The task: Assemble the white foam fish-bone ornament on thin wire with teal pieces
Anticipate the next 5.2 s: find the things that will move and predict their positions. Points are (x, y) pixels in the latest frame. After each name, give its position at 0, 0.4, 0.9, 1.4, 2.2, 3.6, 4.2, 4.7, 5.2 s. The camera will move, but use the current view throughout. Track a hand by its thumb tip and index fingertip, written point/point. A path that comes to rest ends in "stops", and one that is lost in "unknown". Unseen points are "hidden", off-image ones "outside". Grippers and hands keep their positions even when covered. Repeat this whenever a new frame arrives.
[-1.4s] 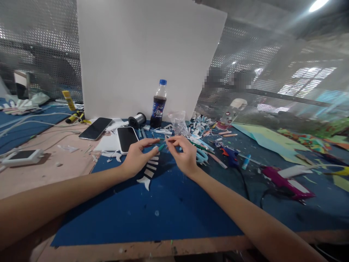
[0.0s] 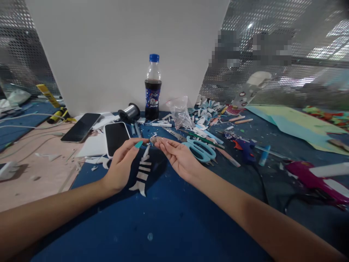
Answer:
left hand: (138, 145)/(147, 142) (141, 151)/(152, 148) (151, 167)/(160, 155) (155, 173)/(160, 157) (153, 172)/(159, 155) stops
right hand: (162, 141)/(161, 138) (164, 138)/(165, 145) (165, 138)/(165, 150) (162, 144)/(165, 155) stops

